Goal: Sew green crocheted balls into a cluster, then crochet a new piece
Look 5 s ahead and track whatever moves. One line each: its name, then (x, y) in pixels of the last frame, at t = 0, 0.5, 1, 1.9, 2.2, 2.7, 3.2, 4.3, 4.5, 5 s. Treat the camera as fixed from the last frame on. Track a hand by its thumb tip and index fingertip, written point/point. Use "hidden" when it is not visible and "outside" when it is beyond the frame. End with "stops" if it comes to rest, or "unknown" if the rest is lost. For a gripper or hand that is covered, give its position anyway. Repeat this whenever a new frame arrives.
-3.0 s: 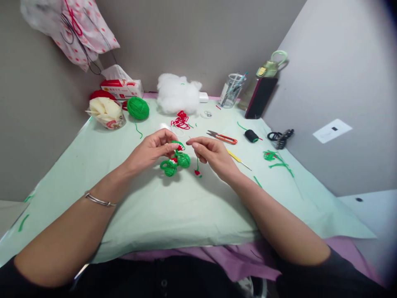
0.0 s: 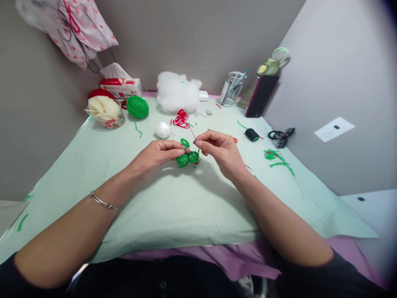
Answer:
green crocheted ball cluster: (187, 156) (187, 155) (187, 155) (184, 154) (185, 155) (187, 156) (190, 163) (191, 178) (186, 182) (186, 163)
metal yarn needle: (193, 135) (191, 147) (191, 147) (189, 148) (188, 149) (188, 150) hidden (199, 154) (201, 151) (203, 139)
short green yarn strand: (198, 153) hidden hidden hidden hidden hidden hidden (201, 150) (204, 147) (205, 140)
left hand: (188, 151)/(188, 151) (187, 151)/(188, 152) (187, 151)/(189, 151) (186, 150)/(183, 152) (187, 150)/(183, 153) (187, 149)/(184, 152) (189, 156)/(191, 156) (196, 164)/(191, 168) (197, 165)/(190, 170) (193, 154)/(190, 152)
right hand: (194, 142)/(196, 144) (191, 146)/(193, 146) (191, 147)/(193, 147) (192, 147)/(190, 151) (189, 149)/(188, 152) (190, 147)/(191, 153) (189, 148)/(180, 146) (199, 137)/(200, 144) (200, 135)/(202, 142) (204, 134)/(205, 134)

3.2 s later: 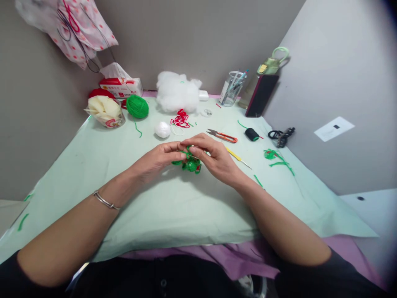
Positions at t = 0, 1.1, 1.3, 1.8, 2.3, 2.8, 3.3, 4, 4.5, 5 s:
green crocheted ball cluster: (190, 162) (191, 177) (186, 181) (186, 163) (182, 154) (183, 154) (183, 154) (185, 155) (185, 159) (182, 170)
metal yarn needle: hidden (198, 153) (201, 151) (203, 138) (195, 141) (195, 141) (195, 141) (191, 148) (188, 146) (186, 144)
short green yarn strand: hidden (201, 150) (204, 147) (205, 140) (195, 143) (196, 143) (197, 144) hidden hidden hidden
left hand: (189, 156)/(191, 156) (196, 164)/(191, 167) (197, 165)/(190, 170) (193, 153)/(190, 152) (182, 141)/(182, 139) (183, 142)/(181, 139) (184, 143)/(181, 141) (187, 146)/(180, 147) (189, 148)/(186, 145) (193, 155)/(188, 156)
right hand: (189, 148)/(180, 145) (199, 137)/(200, 144) (200, 135)/(202, 142) (204, 134)/(205, 134) (198, 139)/(201, 140) (199, 137)/(202, 139) (199, 138)/(202, 141) (191, 148)/(194, 150) (187, 152)/(188, 151) (190, 146)/(189, 148)

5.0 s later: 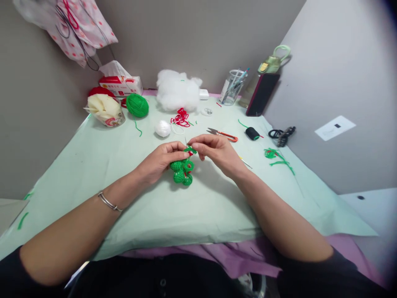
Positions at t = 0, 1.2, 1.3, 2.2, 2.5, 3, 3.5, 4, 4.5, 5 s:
green crocheted ball cluster: (183, 169) (182, 176) (181, 174) (181, 171) (183, 168) (187, 166) (184, 158) stops
metal yarn needle: (186, 142) hidden hidden (220, 125) (220, 125) (202, 129) (191, 143) (193, 144) (190, 147) (193, 153)
left hand: (194, 154)/(188, 155) (199, 159)/(191, 164) (197, 155)/(191, 162) (196, 153)/(191, 156) (194, 149)/(193, 153) (193, 151)/(192, 150) (186, 145)/(185, 143) (186, 146)/(186, 143) (188, 147)/(186, 145) (188, 143)/(185, 144)
right hand: (191, 145)/(190, 147) (207, 127)/(215, 135) (207, 129)/(214, 135) (215, 120)/(221, 126) (215, 120)/(218, 126) (204, 131)/(206, 137) (198, 144)/(195, 148) (201, 146)/(197, 151) (191, 148)/(194, 151) (193, 153)/(188, 143)

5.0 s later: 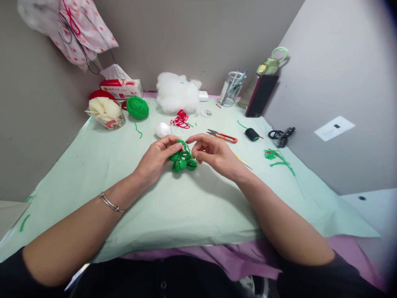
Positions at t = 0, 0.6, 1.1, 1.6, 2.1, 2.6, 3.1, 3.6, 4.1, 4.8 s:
green crocheted ball cluster: (183, 159) (185, 173) (184, 179) (179, 174) (178, 173) (177, 169) (177, 169) (177, 170) (175, 168) (175, 164)
metal yarn needle: (191, 155) hidden hidden (208, 137) (205, 141) (201, 141) (201, 141) (201, 141) hidden hidden
orange thread snips: (223, 136) (223, 136) (223, 136) (223, 136) (222, 131) (221, 128) (195, 145) (184, 151) (204, 140) (233, 147)
green yarn offcut: hidden hidden hidden hidden (181, 146) (177, 146) (174, 143) (172, 140) (170, 138) (167, 135)
left hand: (187, 145)/(184, 146) (196, 160)/(193, 166) (200, 165)/(198, 169) (191, 157)/(186, 163) (191, 155)/(185, 156) (188, 148)/(185, 150) (183, 143)/(181, 145) (185, 144)/(183, 146) (176, 139)/(176, 141) (174, 136)/(173, 138)
right hand: (192, 154)/(187, 145) (188, 150)/(192, 155) (197, 139)/(202, 145) (209, 126)/(213, 132) (212, 128)/(210, 133) (225, 134)/(221, 131) (197, 142)/(193, 157) (185, 151)/(188, 163) (203, 141)/(205, 146) (182, 155)/(185, 157)

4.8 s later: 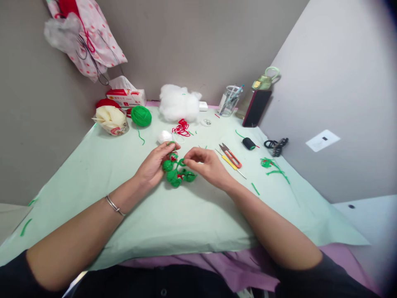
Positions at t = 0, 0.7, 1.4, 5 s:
green crocheted ball cluster: (177, 171) (213, 144) (223, 148) outside
green yarn offcut: (170, 143) (186, 121) hidden (206, 166)
left hand: (177, 144)/(176, 146) (203, 119)/(201, 126) (222, 161)/(220, 168) (189, 177)/(189, 179)
right hand: (184, 162)/(186, 165) (220, 135)/(220, 133) (234, 124)/(232, 125) unknown

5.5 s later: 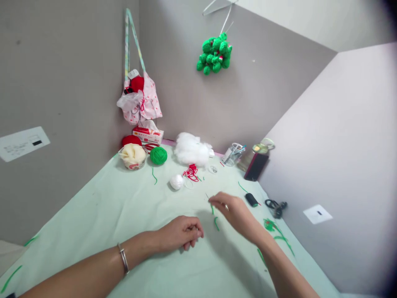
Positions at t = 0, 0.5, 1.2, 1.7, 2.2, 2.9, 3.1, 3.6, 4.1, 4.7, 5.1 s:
metal yarn needle: (207, 197) (208, 198) (172, 174) (151, 79) (151, 93) hidden hidden hidden hidden hidden hidden
white yarn ball: (176, 182) (176, 182) (176, 181) (176, 180) (175, 180) (175, 182) (171, 184) hidden hidden (185, 184) (185, 184)
green yarn ball: (158, 156) (158, 156) (158, 156) (158, 156) (158, 156) (158, 156) (158, 156) (157, 156) (156, 162) (187, 204) (187, 199)
left hand: (203, 237)/(200, 239) (201, 222)/(200, 226) (169, 175)/(172, 183) (170, 176)/(168, 181) (172, 184)/(172, 185) (166, 180)/(166, 179) (166, 179)/(164, 177) (160, 172)/(156, 164) (142, 159)/(143, 164) (176, 186)/(169, 191) (184, 205)/(180, 200)
right hand: (213, 206)/(206, 210) (213, 203)/(210, 207) (173, 167)/(174, 170) (152, 81)/(149, 82) (154, 87)/(151, 91) (183, 151)/(181, 156) (171, 185)/(169, 176) (167, 165)/(162, 153) (158, 170)/(159, 157) (189, 214)/(193, 187) (190, 214)/(191, 186)

